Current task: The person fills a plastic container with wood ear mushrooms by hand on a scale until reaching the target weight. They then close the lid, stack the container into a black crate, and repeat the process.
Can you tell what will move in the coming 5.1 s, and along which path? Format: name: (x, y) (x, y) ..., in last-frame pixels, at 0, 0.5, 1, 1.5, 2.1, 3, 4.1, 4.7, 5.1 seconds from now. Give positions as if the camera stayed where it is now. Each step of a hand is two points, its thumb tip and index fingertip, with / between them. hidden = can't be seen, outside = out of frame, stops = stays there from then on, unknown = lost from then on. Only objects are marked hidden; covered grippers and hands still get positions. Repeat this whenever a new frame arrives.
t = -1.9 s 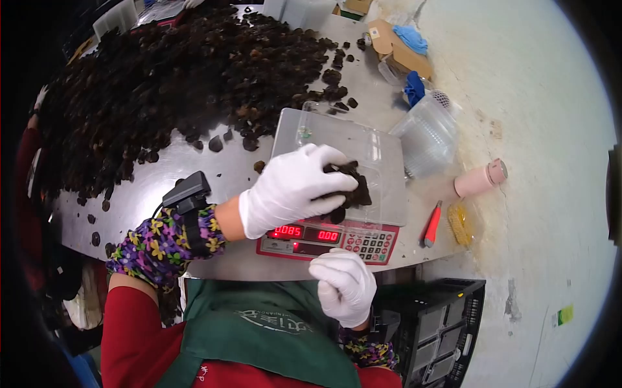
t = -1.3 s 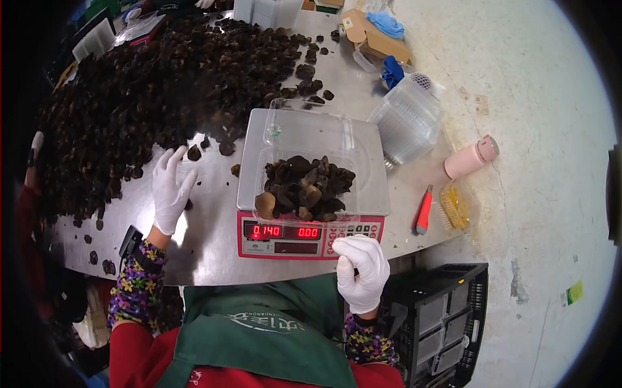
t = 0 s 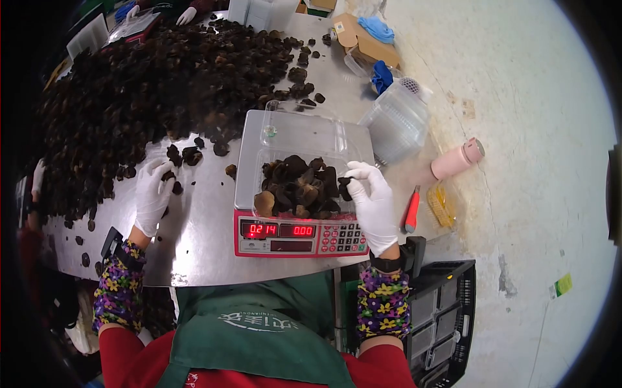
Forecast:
small bunch of wood ear mushrooms: (168, 176) (171, 178) (171, 161) (177, 161) (185, 170) hidden hidden hidden hidden
left hand: (170, 180)/(169, 164) (175, 202)/(170, 180) (193, 182)/(175, 145) (177, 160)/(178, 151) (192, 177)/(192, 167) (260, 140)/(271, 136) (246, 182)/(243, 151) (234, 187)/(239, 174) (259, 198)/(260, 183)
right hand: (346, 182)/(348, 178) (359, 185)/(355, 178) (376, 214)/(368, 208) (373, 219)/(366, 214) (374, 227)/(370, 222) (374, 215)/(372, 211) (360, 186)/(360, 173) (372, 175)/(368, 164) (363, 165)/(358, 160)

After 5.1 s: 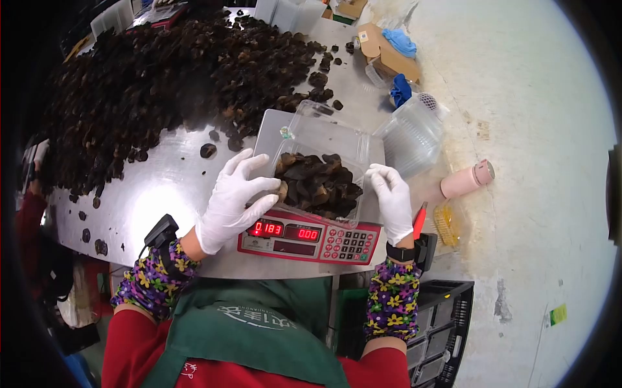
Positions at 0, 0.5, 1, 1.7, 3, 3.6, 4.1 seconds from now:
clear plastic clamshell container: (322, 169) (323, 171) (318, 170) (316, 189) (443, 350) (415, 384) hidden
left hand: (269, 197)/(272, 182) (254, 194)/(261, 185) (267, 186)/(267, 174) (264, 205)/(263, 201) (284, 267)/(288, 261) (245, 226)/(251, 224) (187, 216)/(193, 213)
right hand: (375, 175)/(370, 171) (377, 189)/(375, 184) (392, 137)/(368, 138) (353, 223)/(354, 225) (445, 362)/(448, 360) (431, 385)/outside (429, 158)/(432, 142)

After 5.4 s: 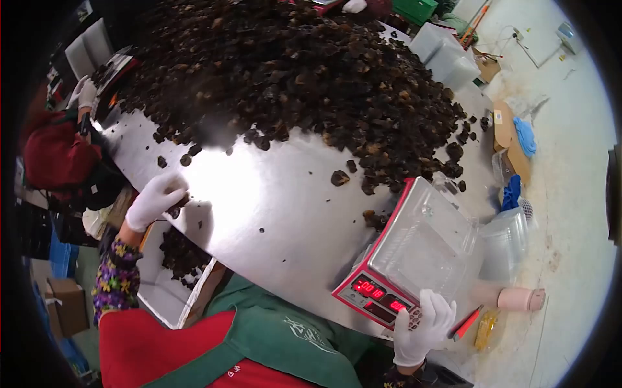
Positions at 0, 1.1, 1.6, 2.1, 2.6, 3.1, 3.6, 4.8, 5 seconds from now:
brown wood ear mushroom piece: hidden hidden hidden hidden (256, 186) (256, 188) (180, 215) hidden hidden
handful of wood ear mushrooms: hidden hidden hidden hidden hidden hidden (230, 188) (241, 176) (237, 180)
left hand: (182, 193)/(181, 191) (318, 194)/(318, 179) (240, 218)/(239, 194) (221, 205)/(222, 192) (253, 208)/(252, 202) (258, 200)/(254, 192) (173, 219)/(169, 215) (258, 200)/(254, 195) (246, 200)/(242, 196)
right hand: (409, 308)/(422, 295) (293, 282)/(291, 271) (292, 281)/(290, 269) (275, 245)/(284, 222) (293, 260)/(298, 243) (289, 251)/(293, 234) (280, 233)/(282, 212) (287, 251)/(289, 236) (290, 253)/(292, 239)

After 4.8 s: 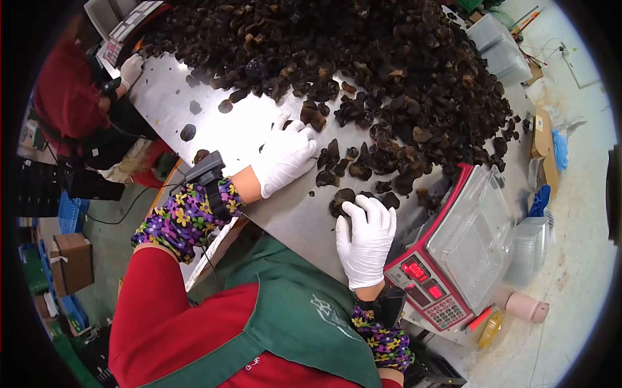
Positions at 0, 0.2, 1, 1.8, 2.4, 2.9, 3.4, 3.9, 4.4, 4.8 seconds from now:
clump of wood ear mushrooms: (344, 203) (348, 203) (344, 212) (498, 274) hidden hidden hidden hidden hidden hidden
handful of wood ear mushrooms: (294, 131) (295, 135) (292, 137) (316, 126) (481, 252) hidden hidden hidden hidden hidden
left hand: (312, 160)/(307, 153) (304, 158)/(299, 153) (311, 171)/(303, 121) (330, 140)/(323, 133) (490, 278)/(494, 266) (401, 203)/(408, 194) (375, 172)/(394, 137) (396, 140)/(392, 135) (362, 143)/(356, 140) (372, 167)/(372, 157)
right hand: (341, 221)/(347, 205) (344, 224)/(351, 209) (336, 215)/(343, 201) (478, 262)/(498, 253) (482, 307)/(490, 299) (478, 312)/(483, 305) (474, 306)/(480, 298) (467, 310)/(472, 303) (451, 305)/(458, 297) (438, 301)/(445, 292)

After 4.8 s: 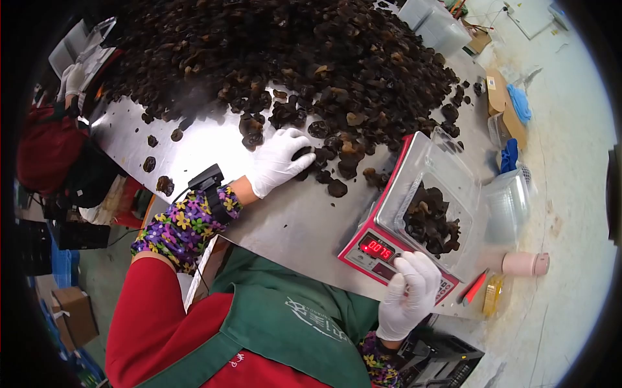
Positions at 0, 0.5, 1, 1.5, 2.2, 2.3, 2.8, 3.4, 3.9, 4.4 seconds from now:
dark wood ear mushroom pieces: (304, 157) (312, 155) (340, 195) (458, 231) hidden hidden hidden hidden hidden hidden
handful of wood ear mushrooms: hidden hidden (303, 163) (303, 163) (338, 178) (340, 174) (465, 242) hidden hidden hidden
large brown wood ear mushroom: hidden hidden hidden hidden hidden hidden hidden (367, 160) (354, 152) (338, 128)
left hand: (310, 159)/(308, 150) (315, 165)/(318, 155) (328, 202)/(334, 192) (308, 179)/(306, 137) (328, 168)/(332, 164) (333, 160)/(335, 156) (449, 236)/(453, 227) (356, 154)/(360, 149) (349, 159)/(354, 145) (330, 125)/(337, 124)
right hand: (397, 270)/(401, 260) (380, 268)/(383, 258) (354, 247)/(372, 221) (461, 240)/(473, 225) (465, 266)/(474, 256) (464, 269)/(472, 260) (463, 277)/(472, 268) (459, 255)/(470, 243) (466, 267)/(469, 257) (464, 274)/(467, 264)

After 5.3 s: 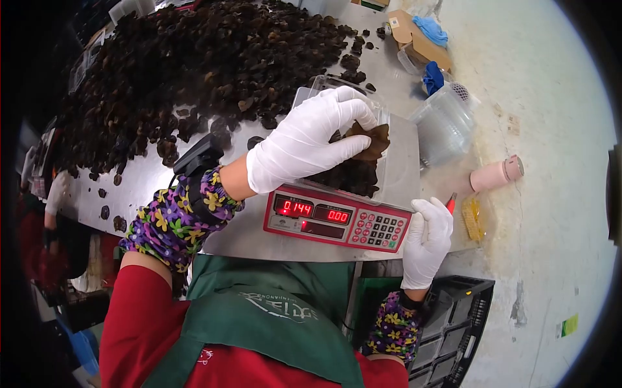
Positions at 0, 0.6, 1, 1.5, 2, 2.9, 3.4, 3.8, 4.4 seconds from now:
large brown wood ear mushroom: (369, 141) (372, 162) (371, 152) (371, 152) (371, 152) (371, 152) hidden hidden hidden
left hand: (358, 143)/(368, 131) (363, 158)/(374, 151) (275, 109)/(284, 100) (257, 150)/(261, 137) (264, 149)/(266, 142) (287, 162)/(287, 140) (291, 169)/(292, 162) (292, 171)/(288, 162) (229, 94)/(239, 94)
right hand: (416, 215)/(417, 204) (407, 190)/(410, 174) (396, 179)/(399, 161) (391, 178)/(390, 163) (397, 177)/(394, 162) (409, 118)/(396, 116) (388, 186)/(400, 166) (380, 191)/(382, 192) (423, 202)/(412, 196)

